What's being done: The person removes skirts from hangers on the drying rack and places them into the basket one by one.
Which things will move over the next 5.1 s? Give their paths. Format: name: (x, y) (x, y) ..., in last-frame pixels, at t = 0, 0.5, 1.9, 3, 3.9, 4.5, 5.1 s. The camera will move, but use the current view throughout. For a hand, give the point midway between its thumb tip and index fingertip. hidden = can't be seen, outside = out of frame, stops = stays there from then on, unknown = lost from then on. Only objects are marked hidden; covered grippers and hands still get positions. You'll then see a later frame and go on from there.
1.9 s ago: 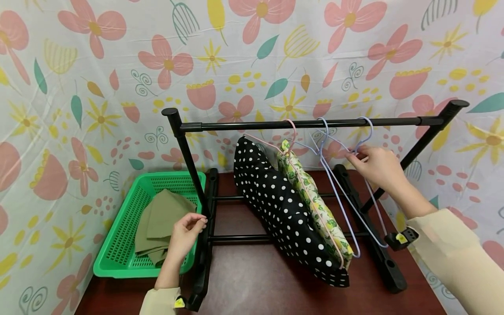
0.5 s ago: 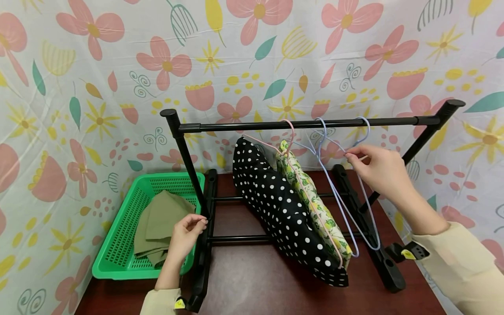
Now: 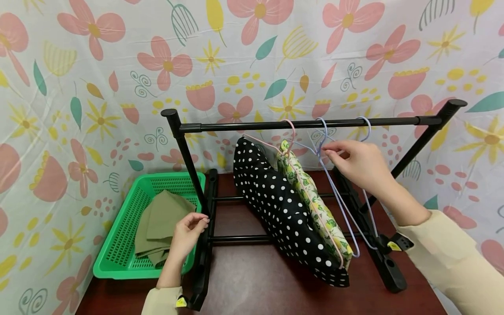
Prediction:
black polka dot skirt: (281, 214) (281, 214) (281, 214) (281, 214) (275, 208) (271, 207) (268, 205)
pink hanger: (290, 163) (290, 163) (287, 158) (286, 158) (281, 154) (278, 153) (274, 157)
left hand: (215, 219) (222, 219) (234, 219) (236, 219) (234, 215) (236, 211) (246, 212)
right hand: (334, 151) (315, 152) (289, 157) (288, 155) (288, 153) (284, 150) (275, 150)

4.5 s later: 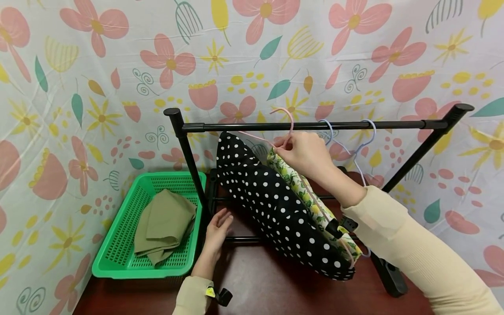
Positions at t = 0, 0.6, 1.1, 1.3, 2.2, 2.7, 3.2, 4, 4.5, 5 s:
black polka dot skirt: (273, 208) (270, 206) (268, 207) (266, 208) (266, 213) (263, 211) (259, 209) (257, 204) (255, 201) (251, 200)
pink hanger: (281, 155) (278, 158) (276, 158) (277, 158) (290, 158) (294, 160) stops
left hand: (237, 212) (247, 213) (250, 215) (249, 215) (241, 212) (237, 207) (235, 198) (236, 181) (231, 177) (218, 175)
right hand: (288, 152) (279, 152) (277, 152) (278, 152) (289, 148) (295, 153) (300, 156) stops

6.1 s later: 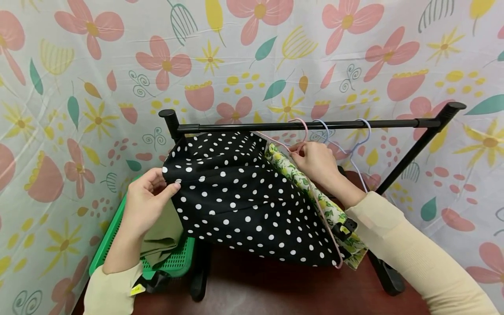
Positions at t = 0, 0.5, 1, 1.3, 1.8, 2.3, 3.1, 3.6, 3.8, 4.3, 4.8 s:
black polka dot skirt: (244, 200) (245, 200) (241, 202) (240, 202) (237, 200) (233, 202) (218, 207) (199, 205) (182, 205) (161, 203) (143, 197)
left hand: (185, 181) (186, 187) (163, 178) (166, 176) (161, 181) (150, 179) (139, 165) (127, 153) (118, 150) (93, 151) (70, 136)
right hand: (306, 159) (306, 161) (304, 162) (304, 161) (301, 160) (298, 160) (294, 153) (294, 151) (297, 153) (291, 149) (290, 144)

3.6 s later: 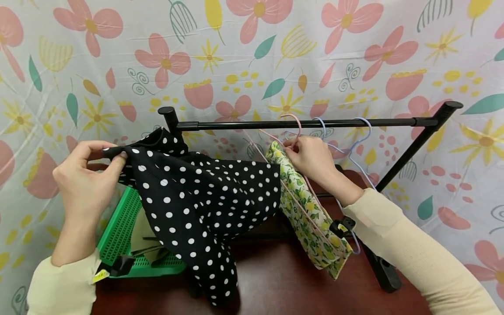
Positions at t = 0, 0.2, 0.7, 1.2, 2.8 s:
black polka dot skirt: (198, 203) (182, 203) (160, 201) (142, 194) (135, 195)
pink hanger: (290, 164) (290, 164) (286, 162) (288, 160) (309, 162)
left hand: (126, 150) (117, 148) (92, 149) (68, 133) (87, 139)
right hand: (294, 150) (296, 151) (290, 147) (289, 142) (320, 151)

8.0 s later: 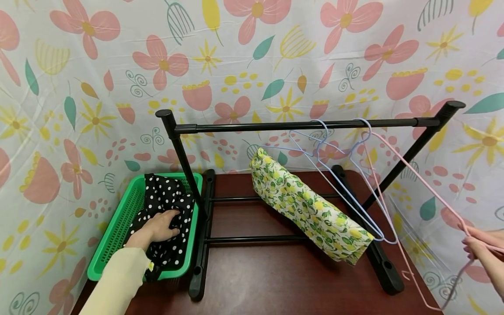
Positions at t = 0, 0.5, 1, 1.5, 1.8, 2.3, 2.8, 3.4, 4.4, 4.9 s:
pink hanger: (433, 226) (427, 222) (419, 214) (410, 205) (407, 200) (399, 193) (389, 183) (375, 171) (364, 165) (362, 166)
left hand: (187, 222) (186, 220) (189, 217) (190, 215) (193, 214) (194, 218) (190, 221) (191, 226) (196, 231) (198, 232)
right hand: (473, 228) (463, 220) (453, 211) (441, 199) (432, 192) (417, 183) (404, 170) (384, 156) (370, 153) (367, 153)

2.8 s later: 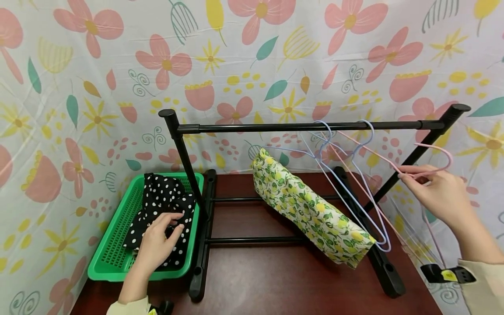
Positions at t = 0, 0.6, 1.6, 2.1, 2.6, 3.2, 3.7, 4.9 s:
pink hanger: (392, 186) (378, 173) (366, 168) (365, 168) (364, 168) (364, 172) (360, 173) (360, 173)
left hand: (191, 221) (192, 226) (197, 231) (199, 232) (200, 234) (202, 235) (203, 237) (199, 242)
right hand: (407, 173) (387, 159) (373, 156) (369, 155) (369, 155) (368, 159) (385, 155) (368, 158)

